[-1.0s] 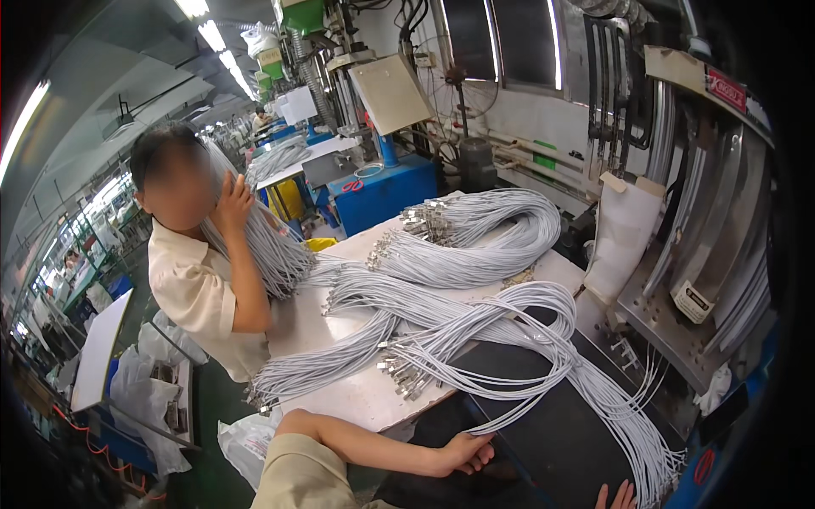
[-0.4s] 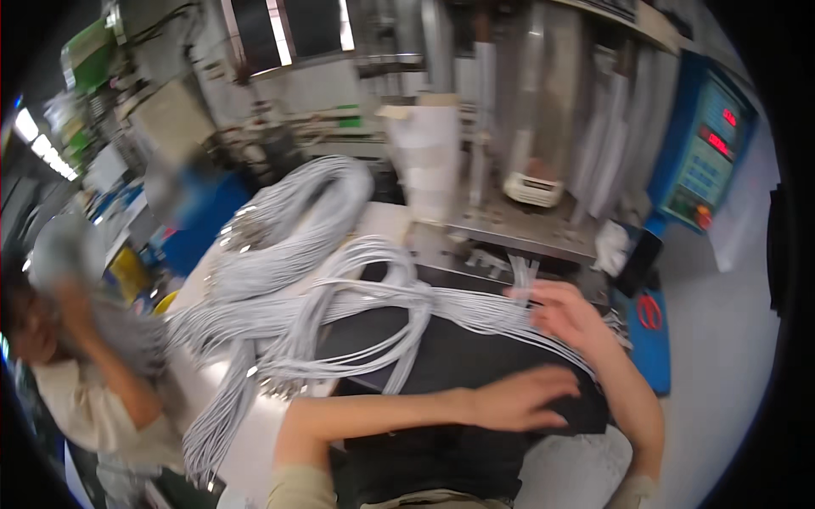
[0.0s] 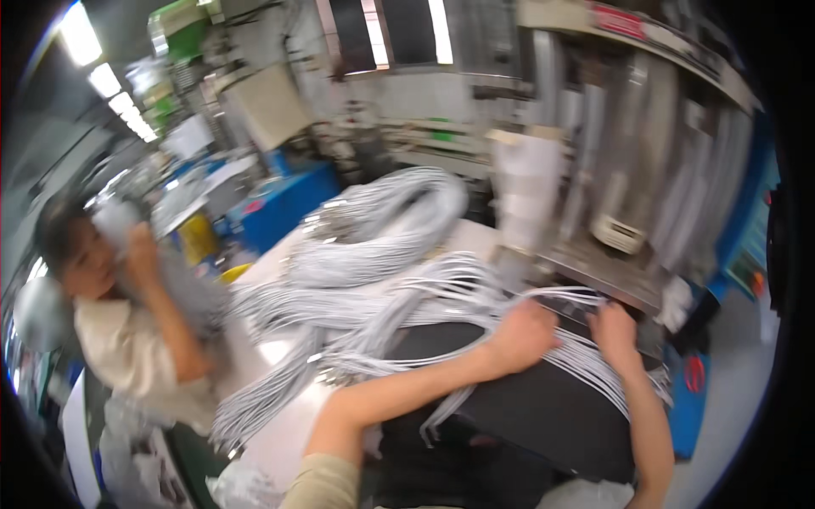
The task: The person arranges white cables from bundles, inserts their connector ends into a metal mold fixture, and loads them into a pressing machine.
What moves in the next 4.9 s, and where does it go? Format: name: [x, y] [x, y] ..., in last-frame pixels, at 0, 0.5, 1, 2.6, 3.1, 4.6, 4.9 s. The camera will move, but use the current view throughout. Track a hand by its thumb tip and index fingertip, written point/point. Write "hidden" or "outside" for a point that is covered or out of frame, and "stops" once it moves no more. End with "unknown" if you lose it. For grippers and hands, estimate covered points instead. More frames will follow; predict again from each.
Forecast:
small bunch of white cables with connectors: [555, 296] [552, 291] [557, 297] [553, 427] [522, 419] [511, 420] [522, 420]
left hand: [553, 347]/[542, 329] [545, 330]/[542, 324] [552, 330]/[549, 322] [589, 423]/[582, 430] [571, 382]/[560, 393] [549, 403]/[542, 400] [548, 399]/[539, 394]
right hand: [591, 321]/[601, 310] [591, 314]/[592, 309] [641, 359]/[647, 352] [594, 394]/[595, 390] [631, 339]/[635, 309] [562, 363]/[558, 380] [576, 366]/[563, 379]

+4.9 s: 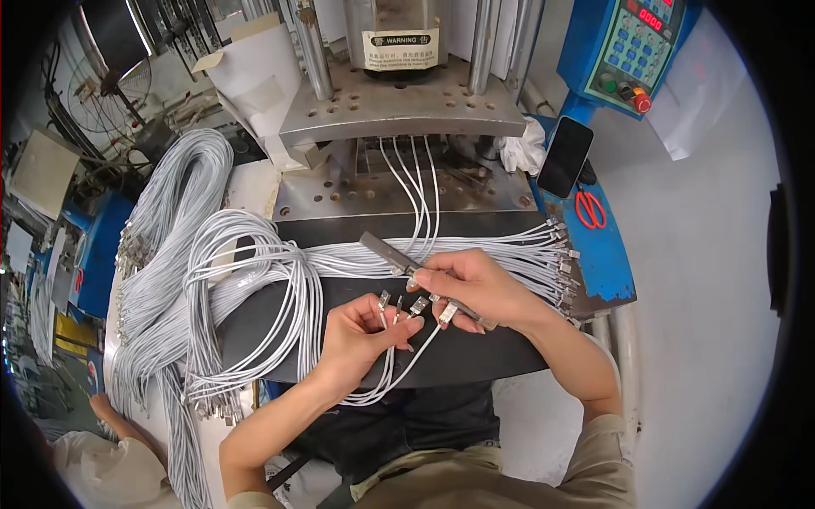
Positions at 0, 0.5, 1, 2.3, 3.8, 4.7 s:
metal mold fixture bar: [420, 279] [427, 268] [406, 288] [483, 218] [464, 201] [437, 150]
small bunch of white cables with connectors: [393, 365] [401, 365] [401, 374] [458, 305] [451, 292] [419, 204]
left hand: [413, 324]/[397, 324] [402, 310]/[404, 321] [408, 320]/[404, 325] [381, 274]/[373, 246] [170, 237]/[209, 278] [455, 239]/[429, 226]
right hand: [422, 274]/[418, 293] [421, 313]/[423, 275] [416, 338]/[418, 299] [490, 229]/[498, 220] [448, 208]/[463, 188] [457, 136]/[452, 141]

